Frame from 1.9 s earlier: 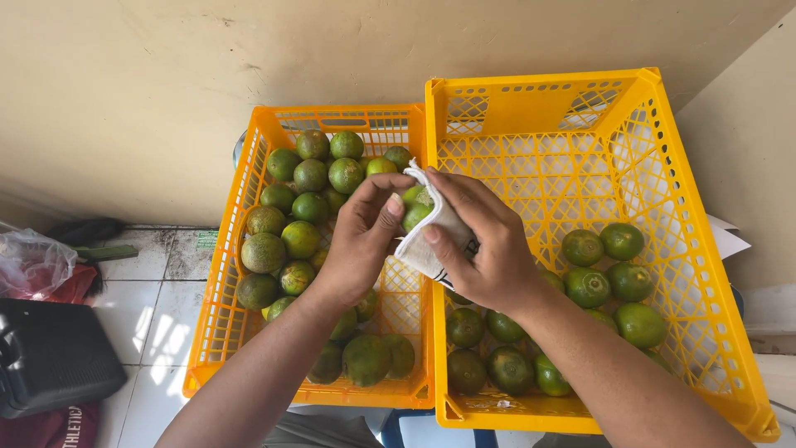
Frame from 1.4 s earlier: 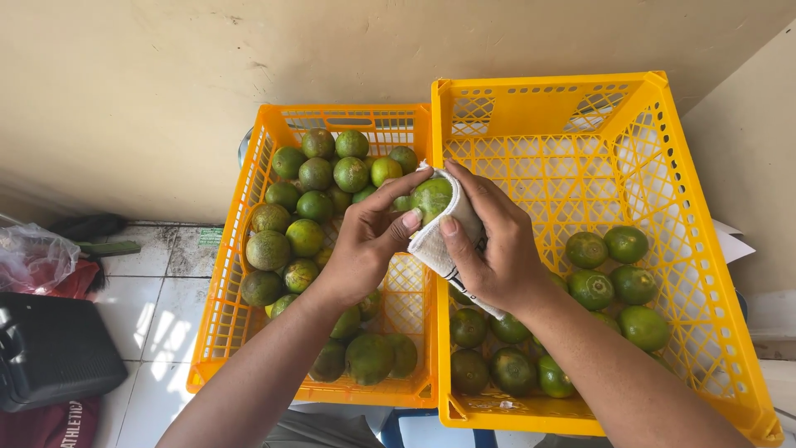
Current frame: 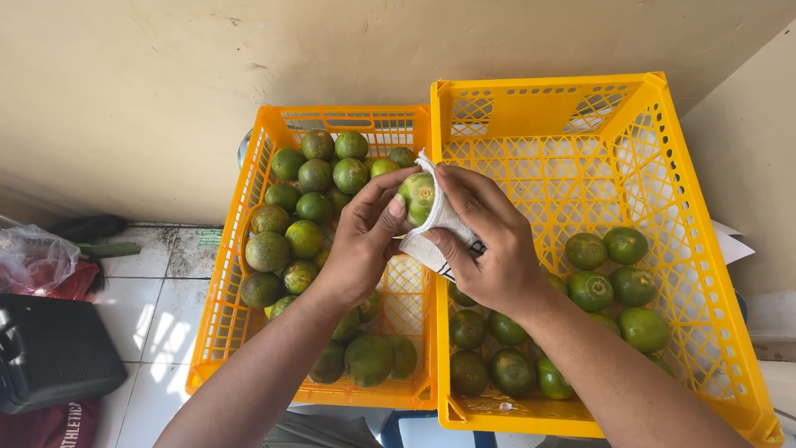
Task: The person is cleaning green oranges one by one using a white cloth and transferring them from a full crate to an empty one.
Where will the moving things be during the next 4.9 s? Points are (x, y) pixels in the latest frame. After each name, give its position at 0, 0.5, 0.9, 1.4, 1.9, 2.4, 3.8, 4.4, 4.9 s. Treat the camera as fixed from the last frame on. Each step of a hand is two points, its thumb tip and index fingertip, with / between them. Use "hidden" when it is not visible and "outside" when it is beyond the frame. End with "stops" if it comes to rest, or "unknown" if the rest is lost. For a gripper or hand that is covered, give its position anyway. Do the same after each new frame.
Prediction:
white cloth with printed lettering: (438, 230) (437, 242) (439, 234) (438, 233) (436, 233) (430, 234) (447, 251) (438, 242) (445, 244)
green orange: (419, 198) (423, 203) (424, 197) (418, 201) (414, 209) (411, 214) (426, 205) (415, 210) (435, 203)
left hand: (399, 198)/(413, 171) (411, 210)/(417, 181) (421, 214)/(427, 170) (402, 203)/(419, 173) (386, 189)/(409, 184) (383, 195)/(401, 188) (429, 227)/(434, 180) (406, 198)/(407, 185) (426, 220)/(432, 178)
right hand: (431, 229)/(434, 170) (437, 222)/(431, 169) (434, 224)/(438, 161) (427, 230)/(432, 165) (417, 242)/(420, 175) (414, 247)/(412, 182) (462, 213)/(435, 173) (428, 237)/(429, 177) (457, 211)/(444, 168)

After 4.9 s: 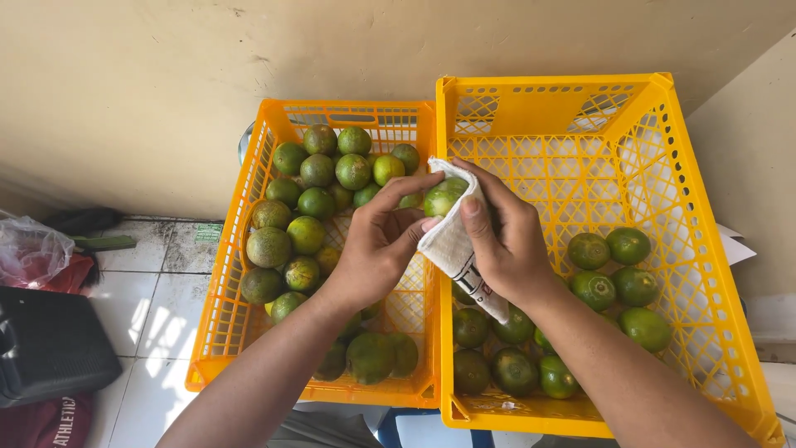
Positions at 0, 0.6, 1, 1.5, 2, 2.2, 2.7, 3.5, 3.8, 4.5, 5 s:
green orange: (444, 199) (439, 203) (425, 201) (426, 206) (445, 201) (430, 198) (439, 198) (429, 201) (442, 204) (444, 206) (429, 206)
left hand: (434, 216)/(441, 174) (435, 222)/(441, 177) (413, 196)/(425, 175) (403, 195)/(410, 180) (433, 219)/(435, 184) (404, 194)/(419, 174) (432, 215)/(437, 173) (420, 200)/(427, 180) (432, 225)/(441, 185) (432, 221)/(444, 185) (409, 197)/(420, 183)
right hand: (468, 207)/(454, 165) (467, 209)/(448, 170) (431, 230)/(443, 172) (430, 235)/(441, 172) (470, 212)/(458, 165) (439, 226)/(451, 165) (450, 218)/(456, 162) (430, 232)/(441, 167) (466, 213)/(453, 166) (460, 221)/(454, 168) (426, 239)/(438, 173)

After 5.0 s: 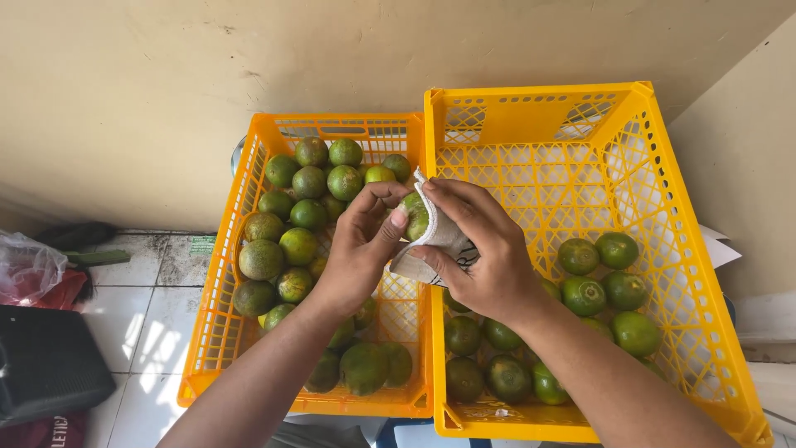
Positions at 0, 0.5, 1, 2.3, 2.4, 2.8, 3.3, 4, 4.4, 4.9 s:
white cloth with printed lettering: (434, 240) (436, 254) (431, 240) (435, 262) (434, 261) (429, 246) (433, 262) (427, 250) (428, 257) (437, 258)
left hand: (396, 208)/(407, 193) (407, 217)/(420, 180) (413, 212)/(423, 201) (415, 227)/(420, 206) (416, 229)/(427, 196) (388, 205)/(405, 185) (415, 228)/(426, 178) (383, 201)/(406, 175) (420, 229)/(423, 178) (423, 233)/(428, 196)
right hand: (413, 248)/(423, 184) (426, 237)/(437, 172) (410, 251)/(413, 196) (425, 240)/(429, 180) (438, 226)/(440, 170) (423, 234)/(429, 179) (438, 233)/(438, 178) (431, 230)/(431, 163) (439, 229)/(431, 168) (442, 220)/(429, 169)

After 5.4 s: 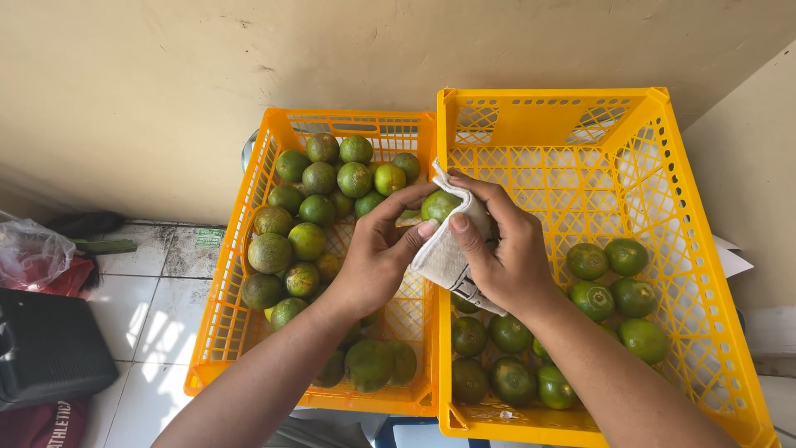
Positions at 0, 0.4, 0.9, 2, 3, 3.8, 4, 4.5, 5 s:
green orange: (442, 209) (430, 202) (425, 215) (429, 206) (424, 202) (423, 212) (423, 218) (425, 222) (424, 225)
left hand: (433, 225)/(439, 185) (414, 210)/(427, 172) (400, 206)/(419, 199) (422, 223)/(423, 182) (395, 199)/(409, 185) (416, 222)/(431, 187) (398, 209)/(428, 185) (406, 212)/(425, 179) (398, 204)/(434, 192)
right hand: (452, 220)/(452, 182) (440, 228)/(450, 172) (431, 241)/(440, 185) (436, 242)/(448, 178) (440, 237)/(449, 182) (426, 247)/(430, 189) stops

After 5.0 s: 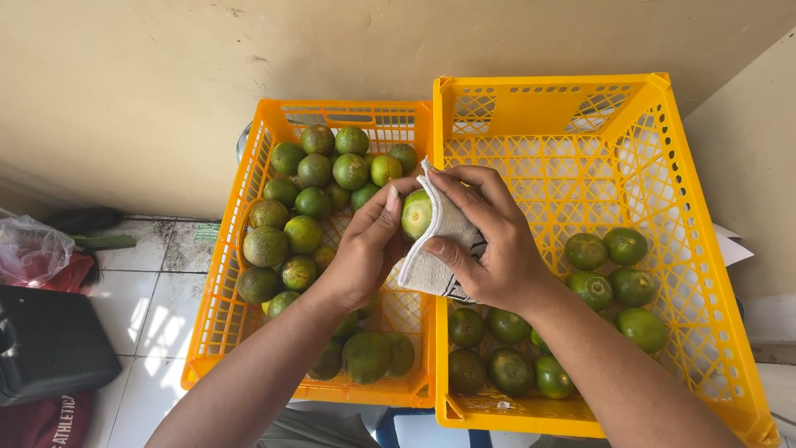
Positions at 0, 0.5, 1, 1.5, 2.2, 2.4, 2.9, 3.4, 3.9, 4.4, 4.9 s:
white cloth with printed lettering: (442, 235) (444, 240) (444, 241) (442, 249) (441, 242) (441, 248) (436, 235) (436, 193) (417, 202) (420, 216) (417, 221)
green orange: (419, 214) (427, 205) (428, 199) (427, 199) (428, 202) (428, 195) (419, 193) (400, 178) (371, 171) (390, 184) (400, 188)
left hand: (393, 194)/(430, 181) (422, 222)/(430, 177) (419, 217)/(426, 171) (411, 208)/(428, 169) (419, 217)/(413, 164) (418, 217)/(413, 175) (404, 197)/(407, 166) (393, 190)/(384, 163) (365, 169)/(350, 157) (386, 181)/(375, 167) (400, 188)/(394, 176)
right hand: (422, 239)/(428, 173) (433, 229)/(437, 163) (431, 227)/(440, 161) (434, 225)/(439, 162) (431, 227)/(439, 162) (439, 221)/(442, 160) (441, 225)/(463, 188) (452, 235)/(453, 153) (402, 259)/(402, 227) (441, 223)/(436, 181) (429, 238)/(419, 215)

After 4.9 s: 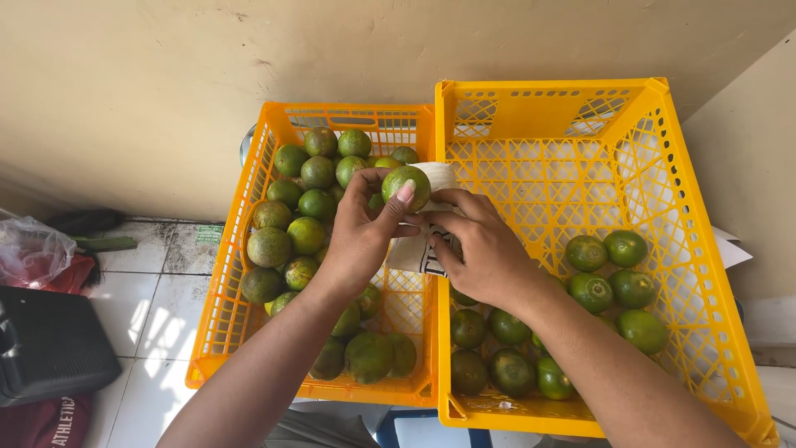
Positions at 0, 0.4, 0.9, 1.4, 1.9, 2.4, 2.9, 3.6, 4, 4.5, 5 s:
white cloth with printed lettering: (422, 221) (424, 230) (439, 243) (449, 226) (456, 227) (456, 224) (458, 224) (437, 213) (473, 205) (470, 205) (461, 211)
green orange: (405, 188) (409, 189) (439, 205) (522, 204) (549, 245) (553, 253) (554, 251) (561, 254) stops
left hand: (405, 188)/(399, 177) (407, 185)/(401, 182) (426, 203)/(425, 200) (487, 268)/(478, 203) (484, 273)/(479, 247) (485, 271)/(479, 241) (487, 269)/(481, 239) (422, 206)/(412, 184) (400, 187)/(405, 178) (380, 220)/(372, 194) (382, 232)/(373, 210)
right hand: (433, 238)/(424, 216) (436, 240)/(441, 197) (444, 216)/(440, 179) (530, 217)/(526, 181) (556, 242)/(550, 221) (564, 250)/(563, 242) (565, 247)/(565, 233) (434, 284)/(443, 200) (473, 216)/(467, 177) (476, 207)/(459, 179) (462, 217)/(447, 196)

